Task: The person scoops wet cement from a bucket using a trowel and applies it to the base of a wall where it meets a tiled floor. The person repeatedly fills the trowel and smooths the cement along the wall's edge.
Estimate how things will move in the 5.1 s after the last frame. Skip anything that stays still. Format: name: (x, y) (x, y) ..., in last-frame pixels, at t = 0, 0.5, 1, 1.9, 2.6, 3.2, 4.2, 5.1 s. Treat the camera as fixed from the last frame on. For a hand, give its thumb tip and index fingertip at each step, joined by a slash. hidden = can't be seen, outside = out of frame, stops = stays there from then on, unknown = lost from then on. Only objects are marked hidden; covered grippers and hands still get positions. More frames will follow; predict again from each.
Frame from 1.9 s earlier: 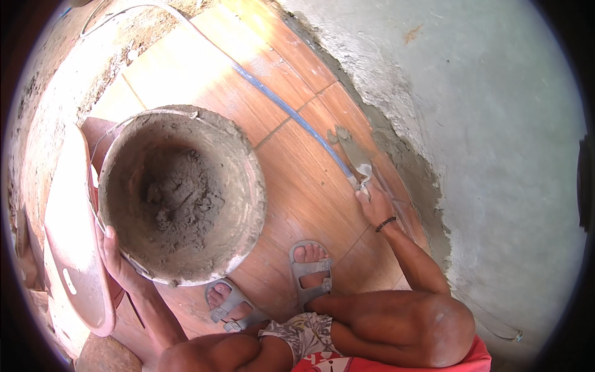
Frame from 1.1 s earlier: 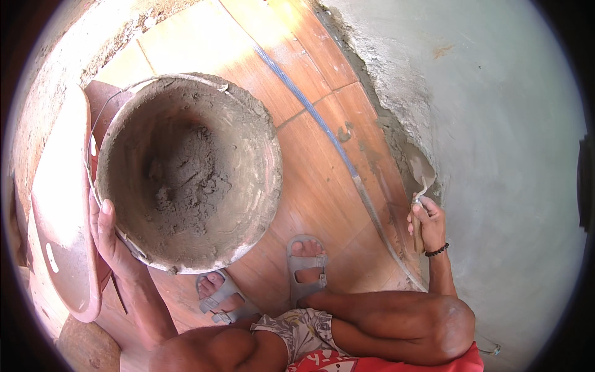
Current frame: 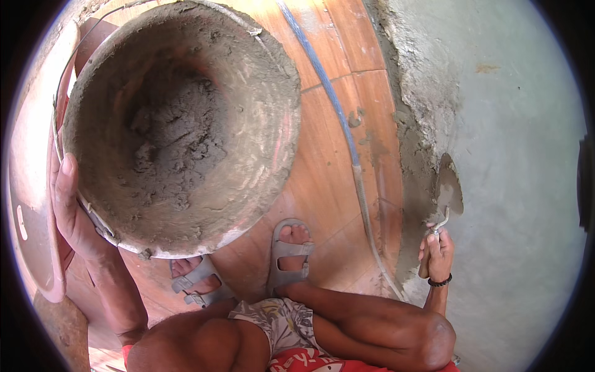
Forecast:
cement bucket with wire handle: (181, 128) (179, 133) (188, 133) (202, 131) (218, 139) (224, 149) (243, 148) (239, 114)
trowel with wooden handle: (446, 206) (438, 171) (415, 197) (451, 195) (305, 154) (227, 123) (302, 155) (288, 201)
left hand: (60, 174)/(77, 108) (67, 152)/(78, 102) (67, 151)/(80, 106) (82, 166)/(91, 113) (152, 130)/(160, 71) (181, 140)/(195, 73) (209, 114)/(226, 61) (163, 67)/(177, 39)
right hand: (429, 234)/(425, 227) (433, 195)/(428, 188) (411, 221)/(408, 216) (443, 217)/(436, 212) (373, 193)/(368, 159) (296, 193)/(276, 136) (361, 182)/(345, 148) (315, 226)/(305, 197)

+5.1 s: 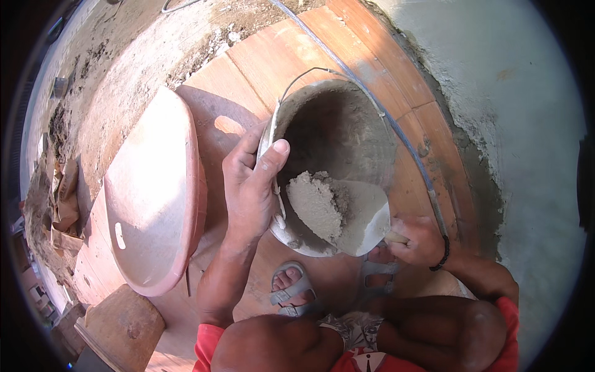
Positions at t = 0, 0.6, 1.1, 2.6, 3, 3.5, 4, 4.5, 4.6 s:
cement bucket with wire handle: (330, 166) (305, 170) (304, 170) (300, 176) (295, 179) stops
trowel with wooden handle: (370, 223) (450, 207) (486, 179) (486, 156) (490, 179) (503, 180) (501, 171) (508, 181) (489, 182)
left hand: (282, 143)/(280, 121) (226, 167)/(226, 144) (226, 170)/(221, 149) (231, 172)/(227, 151) (226, 171)/(224, 149) (224, 170)/(222, 151) (221, 169)/(221, 147) (224, 169)/(222, 145) (227, 169)/(225, 145)
right hand: (392, 241)/(382, 218) (441, 240)/(447, 224) (481, 207)/(479, 197) (484, 190)/(482, 182) (481, 215)/(481, 203) (498, 217)/(497, 205) (503, 201)/(500, 194) (497, 224)/(497, 210) (485, 221)/(485, 209)

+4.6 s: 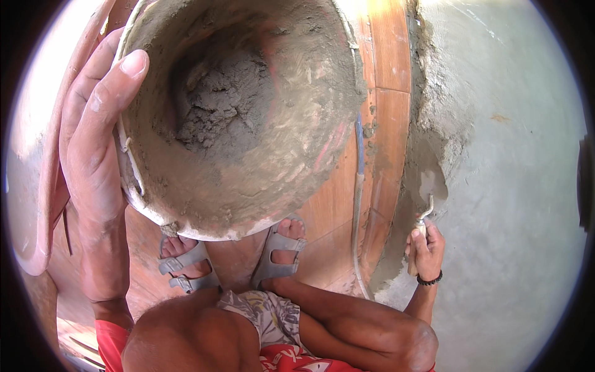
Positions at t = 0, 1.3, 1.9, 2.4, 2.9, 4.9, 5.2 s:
cement bucket with wire handle: (242, 112) (299, 117) (320, 132) (313, 129) (335, 149) (335, 130) (316, 110)
trowel with wooden handle: (430, 193) (370, 107) (321, 116) (280, 152) (288, 149) (331, 192) (387, 168)
left hand: (137, 50)/(155, 17) (292, 48)/(297, 27) (288, 97)/(310, 40) (272, 79)/(285, 39) (318, 111)/(339, 67) (312, 88)/(309, 40) (254, 49)/(251, 19)
right hand: (417, 228)/(417, 216) (375, 168)/(372, 153) (326, 185)/(322, 171) (316, 209)/(314, 187) (331, 199)/(327, 178) (338, 221)/(342, 207) (370, 202)/(375, 186)

